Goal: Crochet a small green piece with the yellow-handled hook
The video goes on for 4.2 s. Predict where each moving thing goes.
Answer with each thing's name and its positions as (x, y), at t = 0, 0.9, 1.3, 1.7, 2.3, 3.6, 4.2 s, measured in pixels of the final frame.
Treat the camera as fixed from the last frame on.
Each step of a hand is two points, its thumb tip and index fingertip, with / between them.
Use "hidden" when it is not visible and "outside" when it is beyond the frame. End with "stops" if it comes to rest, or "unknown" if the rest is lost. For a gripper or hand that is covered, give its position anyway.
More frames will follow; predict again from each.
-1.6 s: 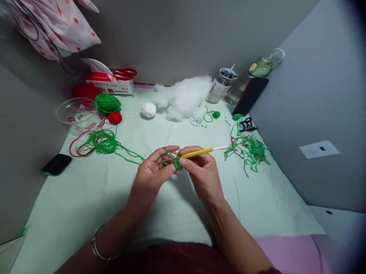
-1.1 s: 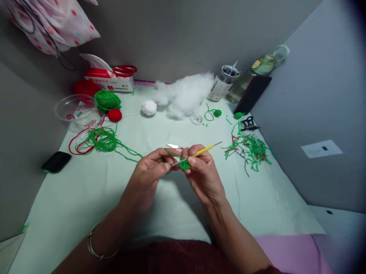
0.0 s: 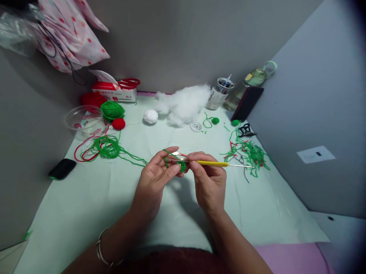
yellow-handled crochet hook: (210, 164) (221, 167) (224, 174) (225, 178) (198, 209) (214, 157) (224, 174)
right hand: (190, 162)/(189, 159) (201, 165)/(193, 164) (200, 169)/(191, 165) (199, 171)/(191, 168) (185, 175)/(177, 170) (203, 156)/(193, 160) (200, 170)/(190, 168)

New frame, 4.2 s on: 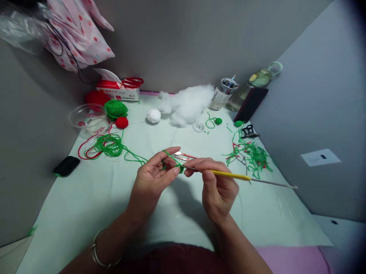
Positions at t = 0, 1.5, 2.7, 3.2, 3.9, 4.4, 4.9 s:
yellow-handled crochet hook: (229, 175) (217, 168) (220, 194) (218, 181) (210, 201) (217, 170) (225, 166)
small green crochet piece: (180, 168) (180, 167) (176, 166) (174, 163) (176, 165) (180, 171) (174, 163)
left hand: (182, 166)/(179, 149) (186, 167)/(184, 152) (179, 165)/(174, 147) (176, 163)/(172, 145) (175, 164)/(172, 147) (184, 168)/(184, 152) (181, 162)/(181, 153)
right hand: (204, 171)/(194, 168) (195, 163)/(189, 162) (191, 177)/(182, 174) (192, 170)/(185, 171) (184, 177)/(175, 172) (197, 166)/(187, 166) (200, 164)/(193, 162)

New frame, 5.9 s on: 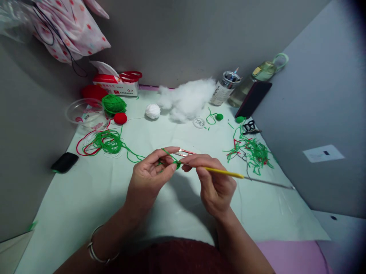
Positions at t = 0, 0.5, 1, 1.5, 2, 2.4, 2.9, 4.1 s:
yellow-handled crochet hook: (225, 172) (224, 174) (208, 180) (217, 165) (223, 158) (195, 200) (222, 169) (220, 181)
left hand: (179, 163)/(179, 150) (179, 158)/(180, 146) (184, 160)/(182, 146) (186, 164)/(185, 150) (180, 162)/(182, 151) (184, 163)/(180, 145) (179, 160)/(177, 146) (184, 163)/(181, 148)
right hand: (198, 168)/(188, 166) (195, 166)/(186, 162) (185, 166)/(179, 160) (195, 159)/(189, 158) (206, 158)/(195, 159) (183, 172)/(173, 168) (197, 162)/(189, 160) (195, 169)/(187, 165)

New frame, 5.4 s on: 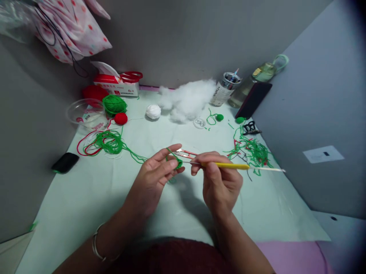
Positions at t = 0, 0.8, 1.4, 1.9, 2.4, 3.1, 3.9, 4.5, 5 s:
yellow-handled crochet hook: (229, 166) (218, 169) (224, 161) (201, 201) (215, 175) (218, 163) (222, 185) (222, 167) (221, 155)
small green crochet piece: (178, 163) (182, 165) (180, 167) (178, 163) (183, 165) (181, 166) (178, 166) (184, 167) (182, 166)
left hand: (182, 160)/(182, 147) (184, 162)/(185, 149) (182, 163)/(182, 150) (183, 162)/(184, 149) (185, 162)/(183, 147) (186, 165)/(185, 150) (176, 166)/(180, 151) (187, 166)/(183, 148) (181, 163)/(180, 148)
right hand: (204, 164)/(195, 161) (197, 161)/(190, 160) (206, 161)/(195, 162) (188, 172)/(179, 167) (188, 167)/(182, 162) (197, 160)/(190, 158) (195, 175)/(184, 172) (199, 162)/(190, 161) (209, 155)/(198, 159)

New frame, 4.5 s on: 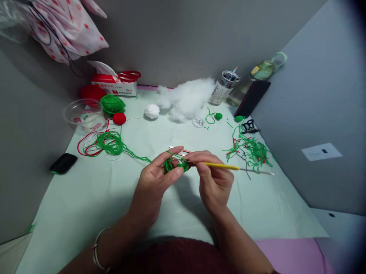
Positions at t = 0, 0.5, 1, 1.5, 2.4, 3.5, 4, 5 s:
yellow-handled crochet hook: (221, 166) (220, 154) (226, 173) (223, 192) (229, 166) (225, 170) (220, 158) (220, 163)
small green crochet piece: (183, 166) (181, 165) (178, 165) (177, 164) (176, 162) (179, 168) stops
left hand: (185, 165)/(182, 147) (180, 162)/(179, 147) (177, 163)/(177, 149) (178, 159)/(176, 143) (178, 158)/(177, 155) (181, 160)/(177, 163) (184, 165)/(180, 152) (184, 167)/(181, 155)
right hand: (198, 161)/(188, 160) (207, 154)/(197, 157) (200, 167)/(190, 165) (193, 173)/(188, 167) (206, 162)/(199, 162) (200, 165)/(192, 164) (204, 157)/(197, 158) (197, 165)/(193, 164)

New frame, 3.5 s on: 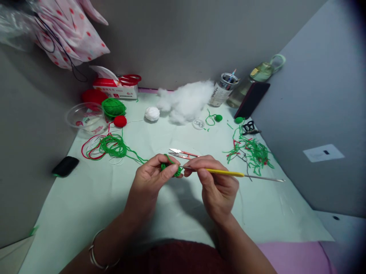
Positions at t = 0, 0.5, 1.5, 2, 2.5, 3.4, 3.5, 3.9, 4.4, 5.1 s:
yellow-handled crochet hook: (224, 173) (218, 161) (219, 166) (220, 175) (223, 162) (231, 172) (227, 167) (203, 200) (219, 167) (226, 188)
left hand: (180, 163)/(177, 166) (183, 168)/(179, 155) (183, 170)/(180, 158) (186, 170)/(180, 151) (181, 168)/(179, 153) (183, 168)/(184, 152) (184, 168)/(184, 151) (185, 165)/(185, 152) (185, 167)/(183, 152) (180, 167)/(177, 149)
right hand: (199, 168)/(191, 167) (203, 160)/(195, 161) (196, 168)/(192, 166) (193, 167)/(187, 165) (205, 162)/(195, 166) (202, 169)/(190, 168) (202, 164)/(192, 166) (185, 172)/(178, 168) (195, 164)/(188, 163) (195, 175)/(185, 175)

